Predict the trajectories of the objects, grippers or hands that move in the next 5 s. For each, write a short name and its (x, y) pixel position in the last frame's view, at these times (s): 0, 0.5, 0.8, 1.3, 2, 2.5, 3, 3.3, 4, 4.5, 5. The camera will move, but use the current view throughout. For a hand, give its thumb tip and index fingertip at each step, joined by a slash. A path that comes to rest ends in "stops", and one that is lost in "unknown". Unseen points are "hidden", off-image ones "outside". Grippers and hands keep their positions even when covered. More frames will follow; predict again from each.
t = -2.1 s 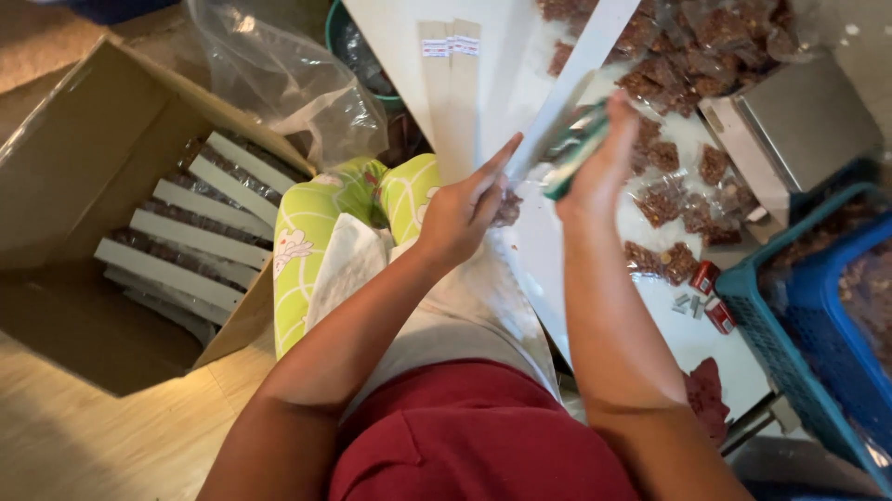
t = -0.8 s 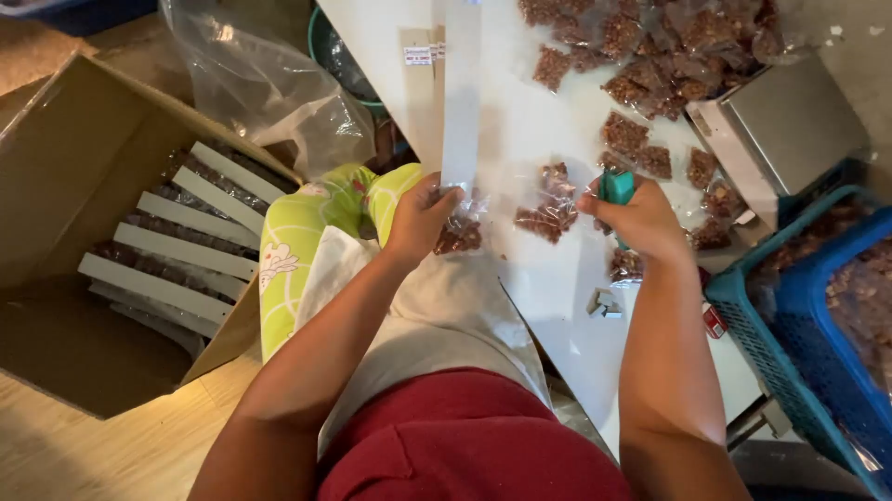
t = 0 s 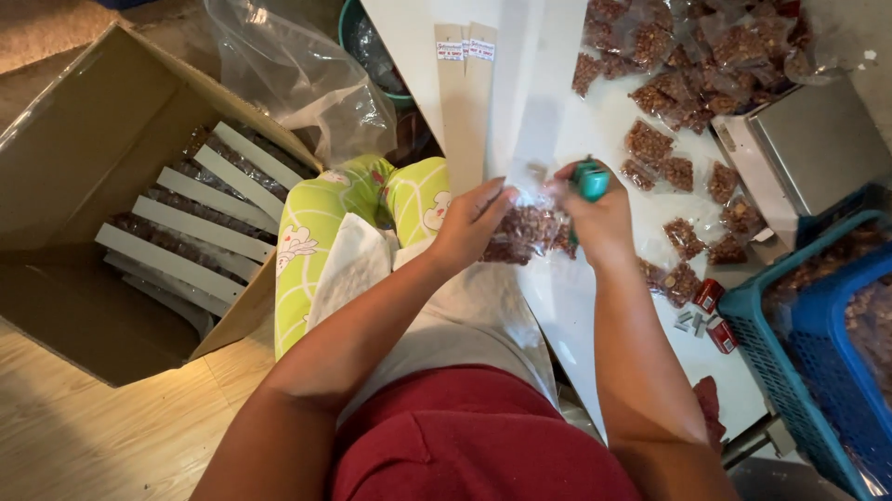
green stapler: (587, 188) (588, 191) (606, 175) (593, 196) (596, 232) (568, 188) (560, 178) (584, 162) (600, 220) (573, 187) (551, 190)
long labelled cardboard strip: (544, 104) (547, 100) (569, 96) (643, 122) (480, 136) (525, 129) (587, 134) (540, 135) (507, 159) (526, 143) (572, 142)
small clear packet of nuts: (534, 223) (530, 223) (521, 223) (529, 245) hidden hidden hidden hidden hidden hidden hidden
small clear packet of nuts: (580, 183) (580, 183) (580, 183) (580, 183) (580, 183) (572, 179) (563, 175) (558, 173) (537, 253) (509, 232) hidden
small clear packet of nuts: (563, 237) (563, 237) (563, 237) (563, 237) (538, 261) (510, 227) (516, 235) (520, 241) hidden hidden hidden
left hand: (511, 195)/(518, 183) (515, 197)/(520, 176) (514, 198)/(522, 167) (525, 220)/(533, 185) (484, 203)/(478, 181) (500, 196)/(509, 182) (518, 209)/(531, 165) (503, 211)/(505, 193) (496, 210)/(483, 203) (498, 203)/(501, 186) (510, 226)/(518, 180)
right hand: (537, 193)/(562, 178) (535, 189)/(557, 189) (637, 126)/(606, 149) (610, 149)/(591, 167) (566, 248)/(570, 232) (534, 192)/(544, 184) (606, 126)/(578, 143) (563, 146)/(570, 161) (568, 231)/(570, 216) (549, 174)/(550, 182) (593, 138)/(561, 163)

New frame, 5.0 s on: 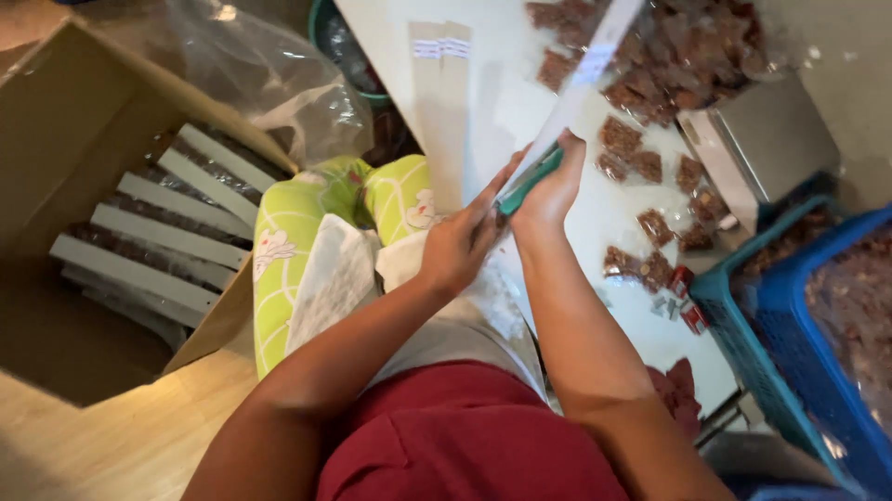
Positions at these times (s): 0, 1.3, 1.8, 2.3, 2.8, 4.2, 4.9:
green stapler: (531, 181) (545, 187) (551, 166) (621, 218) (597, 224) (701, 198) (628, 226)
long labelled cardboard strip: (551, 132) (511, 159) (531, 160) (471, 197) (483, 177) (456, 170) (464, 174)
small clear packet of nuts: (622, 263) (491, 220) (505, 223) hidden hidden hidden hidden
small clear packet of nuts: (655, 270) (655, 270) (655, 270) (655, 270) (530, 226) (467, 197) hidden
small clear packet of nuts: (655, 227) (655, 227) (655, 227) (655, 227) (655, 227) (646, 221) (588, 224)
left hand: (493, 218)/(500, 171) (478, 184)/(490, 183) (495, 197)/(507, 164) (466, 193)/(461, 183) (484, 185)/(479, 168) (453, 160)/(449, 155) (462, 166)/(463, 161)
right hand: (570, 128)/(540, 154) (520, 195)/(521, 189) (591, 119)/(562, 125) (587, 219)/(618, 217) (567, 225)/(573, 216) (667, 209)/(669, 213) (617, 239)/(619, 245)

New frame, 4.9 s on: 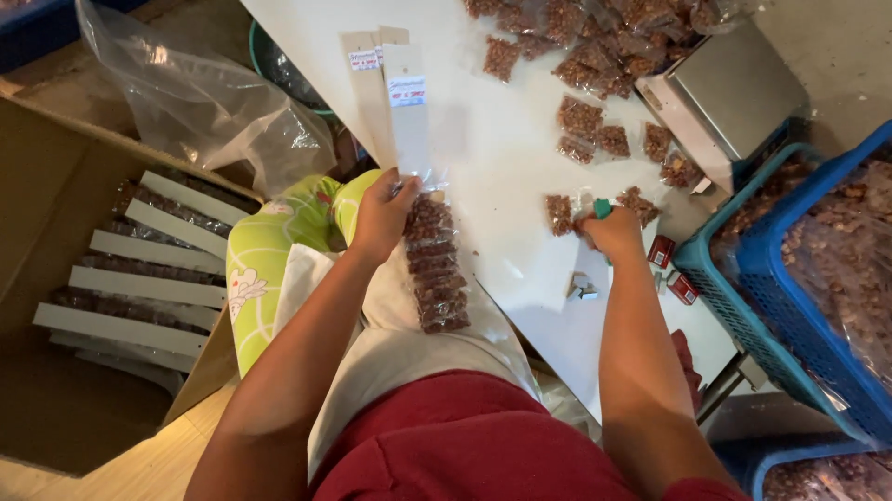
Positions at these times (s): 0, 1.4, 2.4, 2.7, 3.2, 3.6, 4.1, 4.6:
green stapler: (601, 210) (496, 164) (598, 199) (589, 214) (574, 197) (494, 149) (485, 137) (519, 142)
long labelled cardboard strip: (421, 188) (470, 190) (432, 186) (426, 186) (434, 192) (438, 187) (448, 189) (441, 198)
small clear packet of nuts: (637, 206) (637, 206) (609, 208) (605, 209) (497, 216) (420, 214) (427, 220) hidden
left hand: (416, 181)/(418, 175) (463, 201)/(470, 158) (429, 171)/(426, 159) (420, 168)/(413, 156) (426, 165)/(423, 147) (438, 164)/(437, 145) (439, 175)/(443, 132) (438, 168)/(434, 160)
right hand: (591, 226)/(595, 231) (542, 104)/(510, 134) (577, 208)/(597, 209) (575, 223)/(595, 206) (549, 199)/(552, 197) (469, 154)/(471, 149) (514, 72)/(494, 78) (514, 121)/(522, 119)

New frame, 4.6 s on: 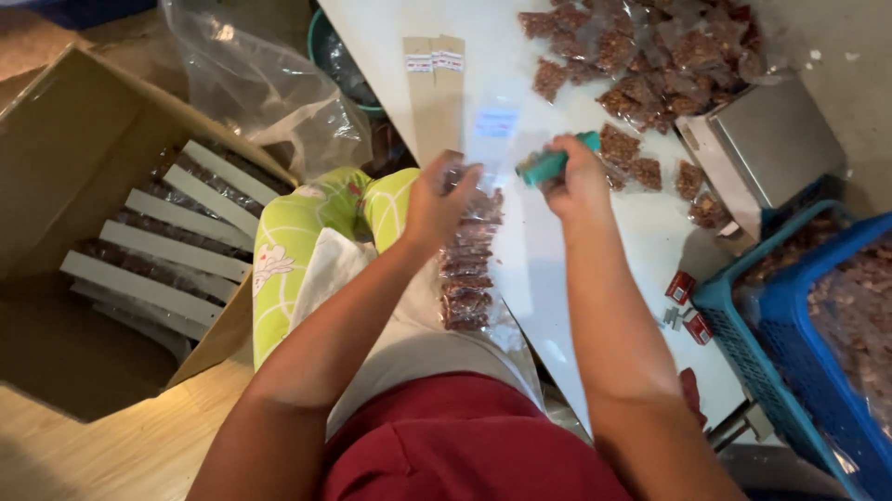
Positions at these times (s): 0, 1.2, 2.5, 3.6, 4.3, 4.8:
green stapler: (557, 160) (570, 194) (558, 133) (633, 232) (585, 135) outside
long labelled cardboard strip: (479, 202) (459, 199) (506, 205) (184, 228) stops
long labelled cardboard strip: (447, 125) (447, 125) (447, 125) (447, 125) (447, 125) (422, 136)
left hand: (481, 173)/(478, 165) (456, 160)/(455, 148) (497, 186)/(497, 182) (337, 225)/(334, 212) (417, 194)/(402, 187) (400, 211)/(398, 212)
right hand: (556, 140)/(563, 139) (543, 207)/(542, 189) (602, 78)/(570, 46) (644, 213)/(649, 199) (563, 127)/(570, 119) outside

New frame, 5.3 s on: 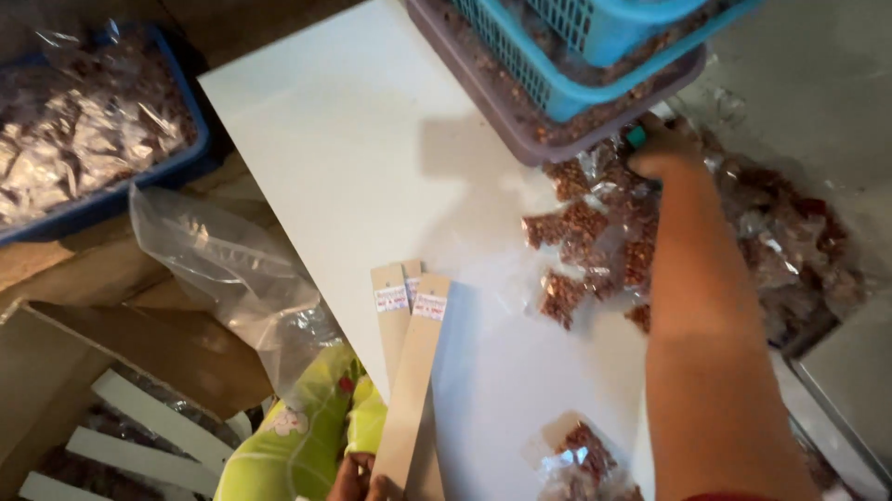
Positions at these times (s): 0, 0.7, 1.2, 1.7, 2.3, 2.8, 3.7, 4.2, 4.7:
green stapler: (634, 138) (596, 399) (482, 205) (594, 255) (668, 422) outside outside outside outside
long labelled cardboard strip: (390, 436) (383, 458) (376, 429) (386, 421) outside outside outside outside outside
right hand: (624, 156)/(642, 115) (605, 420)/(560, 354) (502, 221)/(483, 183) (590, 281)/(570, 241) (624, 425)/(642, 390) outside/(529, 496) outside outside outside

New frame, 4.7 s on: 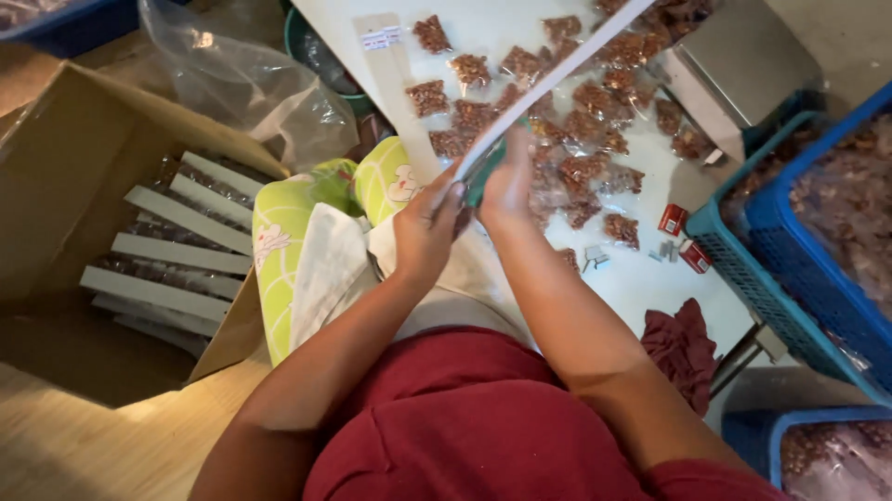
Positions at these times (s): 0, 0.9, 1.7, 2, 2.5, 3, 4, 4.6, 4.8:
green stapler: (485, 170) (519, 185) (533, 167) (493, 161) (558, 190) (539, 201) (508, 176) (571, 224) (523, 237)
long labelled cardboard strip: (551, 86) (454, 100) (462, 92) (506, 80) (455, 114) (445, 103) (547, 111) (445, 137) (444, 144)
left hand: (460, 192)/(459, 168) (438, 194)/(457, 206) (447, 192)/(448, 168) (453, 198)/(457, 162) (449, 204)/(447, 199) (446, 194)/(448, 183) (473, 213)/(480, 174) (455, 201)/(434, 195) (469, 213)/(441, 167)
right hand: (507, 120)/(490, 140) (490, 193)/(494, 187) (518, 127)/(510, 147) (517, 97)/(494, 113) (559, 209)/(570, 173) (508, 223)/(508, 209) (545, 119)/(509, 147) (548, 208)/(558, 210) (513, 208)/(511, 214)

